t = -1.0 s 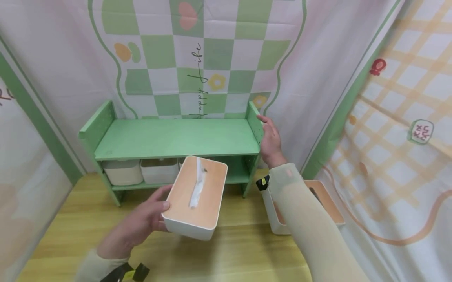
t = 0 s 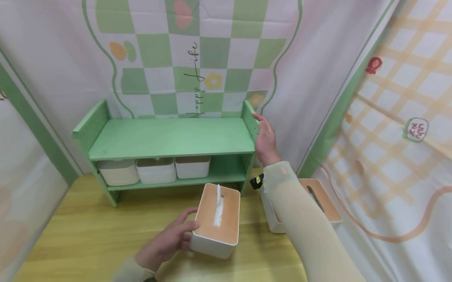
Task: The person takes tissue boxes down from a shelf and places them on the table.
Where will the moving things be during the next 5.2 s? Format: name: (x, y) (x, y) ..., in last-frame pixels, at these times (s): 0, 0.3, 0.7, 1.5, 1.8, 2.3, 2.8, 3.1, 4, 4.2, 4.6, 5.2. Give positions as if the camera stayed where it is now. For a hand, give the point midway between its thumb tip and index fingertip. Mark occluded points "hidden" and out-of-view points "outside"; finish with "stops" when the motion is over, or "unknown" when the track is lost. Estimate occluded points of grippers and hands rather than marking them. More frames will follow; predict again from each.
white tissue box with orange wooden lid and thin tissue sticking up: (217, 219) (225, 223) (230, 226) (235, 227) (238, 226) (247, 221) (252, 217) (255, 217) (257, 214) stops
left hand: (208, 216) (217, 221) (224, 225) (229, 229) (232, 230) (240, 225) (247, 222) (249, 221) (251, 217) (252, 216) (230, 205) (119, 150)

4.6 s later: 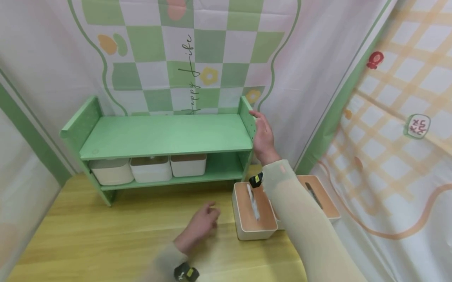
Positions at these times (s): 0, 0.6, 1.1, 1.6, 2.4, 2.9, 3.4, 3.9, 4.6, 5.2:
left hand: (227, 204) (110, 150) (69, 134) (69, 136) (79, 145) (163, 173) (203, 168) (209, 167) (215, 167) (217, 173)

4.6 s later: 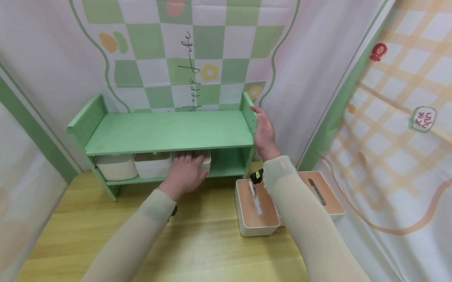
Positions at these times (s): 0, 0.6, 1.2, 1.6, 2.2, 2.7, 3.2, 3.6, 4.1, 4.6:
white tissue box with orange wooden lid and open slot: (192, 163) (194, 166) (194, 168) (194, 168) (194, 170) (193, 171) (194, 174) (195, 178) (197, 185) (195, 198)
left hand: (215, 164) (217, 170) (183, 165) (185, 169) (185, 170) (185, 169) (188, 172) (188, 175) (190, 185) (187, 198)

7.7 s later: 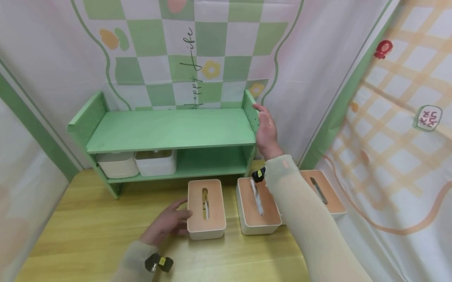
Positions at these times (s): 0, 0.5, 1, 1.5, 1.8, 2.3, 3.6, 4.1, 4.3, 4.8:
white tissue box with orange wooden lid and open slot: (206, 208) (212, 209) (218, 209) (223, 208) stops
left hand: (200, 206) (206, 205) (212, 205) (216, 203) (218, 203) (219, 203) (196, 182) (175, 162) stops

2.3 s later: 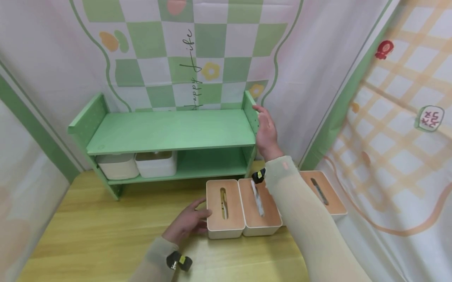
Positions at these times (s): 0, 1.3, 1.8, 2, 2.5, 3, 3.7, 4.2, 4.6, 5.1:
white tissue box with pale wooden lid and crumpled tissue: (156, 164) (156, 164) (156, 163) (157, 163) (159, 165) (165, 169) (167, 171) stops
left hand: (219, 204) (196, 183) (175, 163) (173, 162) (177, 163) (182, 170) (177, 171) (155, 168) (156, 173) (156, 173)

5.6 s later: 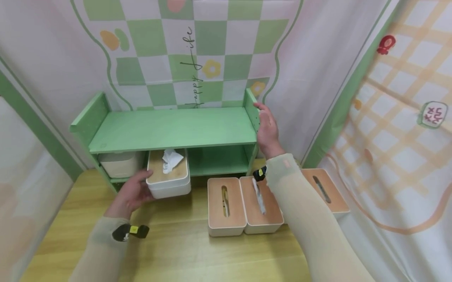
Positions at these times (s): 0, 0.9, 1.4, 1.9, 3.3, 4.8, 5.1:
white tissue box with pale wooden lid and crumpled tissue: (168, 172) (164, 182) (164, 191) (168, 206) (169, 213) (190, 208) (190, 208)
left hand: (160, 169) (155, 181) (155, 191) (158, 205) (161, 214) (184, 204) (183, 204)

